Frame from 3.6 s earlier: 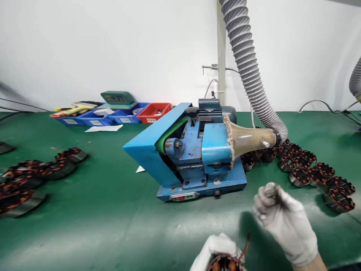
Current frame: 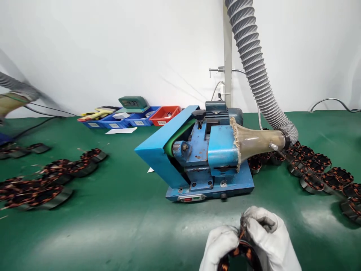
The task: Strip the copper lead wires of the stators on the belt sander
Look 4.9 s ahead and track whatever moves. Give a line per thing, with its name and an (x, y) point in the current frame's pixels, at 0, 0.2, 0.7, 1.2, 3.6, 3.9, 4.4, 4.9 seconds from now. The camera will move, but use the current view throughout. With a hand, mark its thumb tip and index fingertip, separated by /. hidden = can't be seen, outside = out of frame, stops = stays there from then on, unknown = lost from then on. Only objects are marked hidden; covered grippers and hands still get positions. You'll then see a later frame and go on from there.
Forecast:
copper-wound stator ring: (240, 260) (235, 259) (231, 242) (228, 230) (237, 253) (232, 265) (226, 203) (226, 186)

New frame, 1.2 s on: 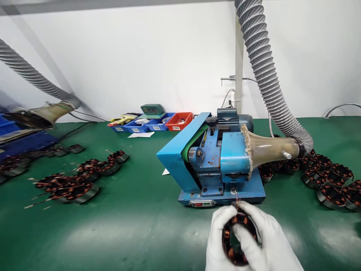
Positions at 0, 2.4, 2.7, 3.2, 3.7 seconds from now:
copper-wound stator ring: (241, 239) (251, 265) outside (238, 210) (238, 193)
right hand: (241, 227)/(235, 204) (251, 243)/(244, 224) (266, 230)/(261, 249) (234, 198)/(228, 192) (238, 183)/(230, 182)

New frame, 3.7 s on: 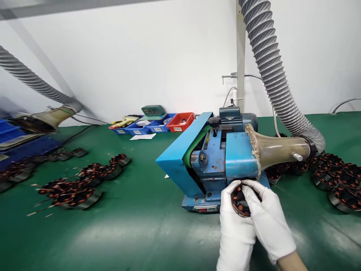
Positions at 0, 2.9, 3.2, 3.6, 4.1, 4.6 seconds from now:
copper-wound stator ring: (245, 199) (256, 270) outside (253, 223) (247, 203) (246, 203)
left hand: (254, 200)/(238, 185) (244, 235)/(247, 226) (256, 235)/(253, 243) (253, 217)/(242, 201) (247, 192)/(243, 192) (250, 199)/(240, 188)
right hand: (245, 188)/(236, 186) (299, 220)/(287, 210) (283, 213)/(282, 212) (247, 216)/(243, 200) (248, 199)/(241, 192) (246, 193)/(239, 186)

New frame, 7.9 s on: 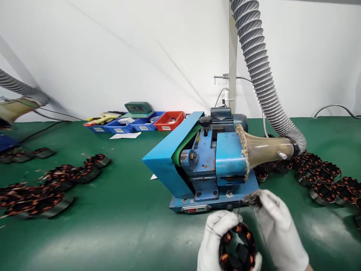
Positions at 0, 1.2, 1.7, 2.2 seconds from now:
copper-wound stator ring: (237, 249) hidden outside (238, 253)

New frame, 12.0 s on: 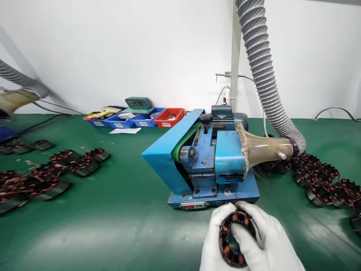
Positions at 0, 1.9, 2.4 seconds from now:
copper-wound stator ring: (238, 239) (237, 261) outside
right hand: (239, 228)/(238, 206) (239, 243)/(235, 216) (248, 264)/(245, 260)

